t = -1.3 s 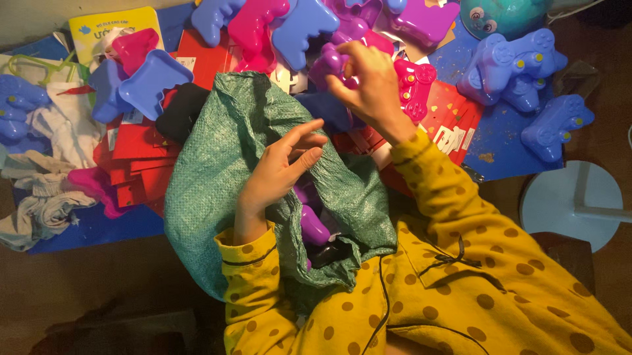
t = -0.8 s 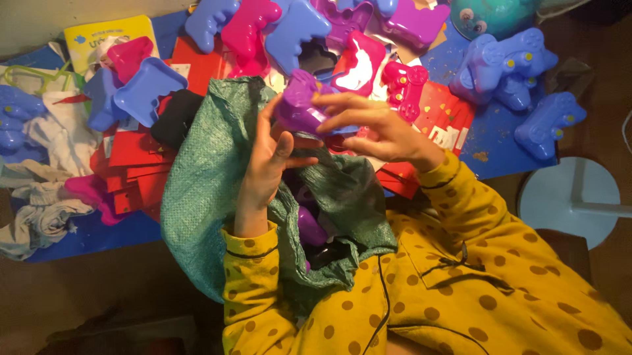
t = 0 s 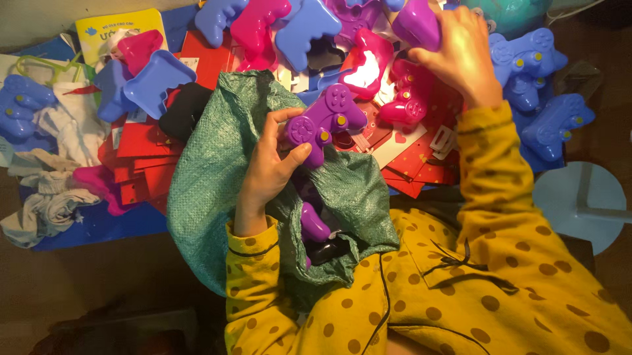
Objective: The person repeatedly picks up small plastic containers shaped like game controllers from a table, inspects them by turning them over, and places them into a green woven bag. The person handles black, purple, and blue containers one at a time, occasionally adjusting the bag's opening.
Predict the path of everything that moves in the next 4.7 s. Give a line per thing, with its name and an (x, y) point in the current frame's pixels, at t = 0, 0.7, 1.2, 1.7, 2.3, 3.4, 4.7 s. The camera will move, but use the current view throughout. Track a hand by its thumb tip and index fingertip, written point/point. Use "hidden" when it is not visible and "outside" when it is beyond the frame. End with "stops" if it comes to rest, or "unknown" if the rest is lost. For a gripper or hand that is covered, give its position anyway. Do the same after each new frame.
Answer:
purple controller-shaped container: (324, 123) (307, 98) (332, 77) (340, 85) (328, 132) hidden hidden
purple controller-shaped container: (417, 23) (380, 89) (356, 94) (368, 103) (361, 131) hidden hidden
green woven bag: (262, 182) (262, 182) (262, 182) (262, 182) (261, 182) (281, 168) (281, 168)
blue controller-shaped container: (557, 125) (557, 125) (557, 125) (557, 125) (557, 125) (557, 125) (485, 117)
blue controller-shaped container: (497, 59) (497, 59) (497, 59) (497, 59) (497, 59) (497, 59) (451, 70)
blue controller-shaped container: (531, 54) (531, 54) (531, 54) (531, 54) (531, 54) (531, 54) (479, 45)
blue controller-shaped container: (523, 93) (523, 93) (523, 93) (523, 93) (523, 93) hidden (438, 22)
left hand: (310, 147)/(301, 112) (311, 143)/(275, 117) (349, 169)/(350, 146) (341, 174)/(335, 144) (270, 157)/(263, 129) (418, 166)/(424, 140) (437, 83)/(433, 40)
right hand: (412, 56)/(429, 12) (413, 93)/(359, 86) (378, 109)/(342, 91) (381, 114)/(363, 94) (371, 152)/(352, 97) (503, 121)/(521, 100) (480, 99)/(496, 53)

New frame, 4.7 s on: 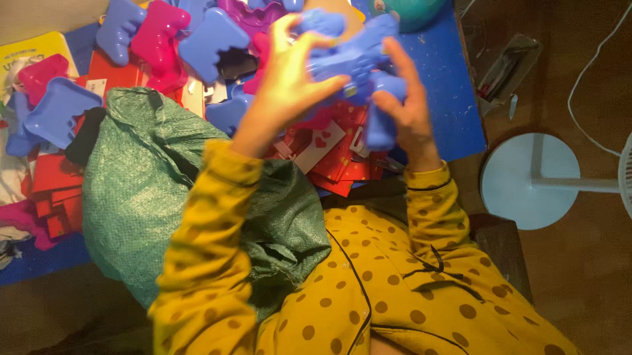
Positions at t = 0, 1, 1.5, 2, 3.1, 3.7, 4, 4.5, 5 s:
blue controller-shaped container: (383, 113) (240, 135) (242, 147) (248, 144) (279, 146) (272, 149) (287, 142) (290, 126) (185, 210)
blue controller-shaped container: (341, 71) (261, 115) stops
blue controller-shaped container: (367, 41) (251, 80) stops
blue controller-shaped container: (321, 24) (265, 53) stops
small black utility knife: (391, 165) (391, 165) (391, 165) (369, 153) hidden hidden hidden hidden hidden
left hand: (339, 82)/(326, 41) (261, 155)/(225, 131) (262, 162)/(227, 143) (274, 162)/(236, 144) (297, 167)/(262, 143) (289, 177)/(270, 156) (275, 184)/(218, 138) (195, 183)/(167, 145) (134, 210)/(68, 178)
right hand: (377, 96)/(389, 47) (255, 150)/(261, 91) (285, 117)/(271, 94) (366, 159)/(367, 141) (361, 161)/(359, 143) (304, 159)/(290, 116) (307, 156)/(306, 116) (316, 150)/(327, 115) (263, 202)/(251, 179)

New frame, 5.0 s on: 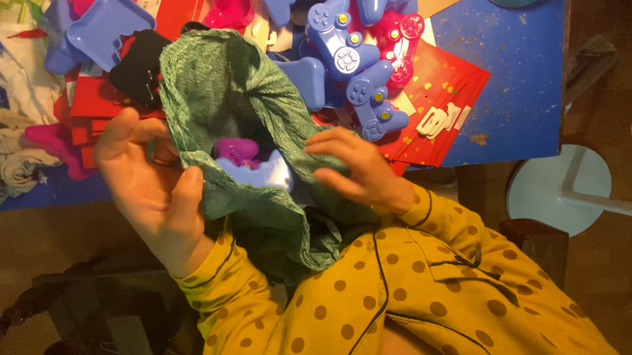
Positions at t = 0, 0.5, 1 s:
green woven bag: (257, 158) (235, 148) (235, 148)
blue controller-shaped container: (373, 101) (372, 100) (371, 140)
left hand: (205, 165)/(145, 119) (323, 131)/(325, 99) (356, 163)/(348, 98)
right hand: (320, 176)/(314, 150) (366, 135)/(388, 81) (403, 146)/(365, 115)

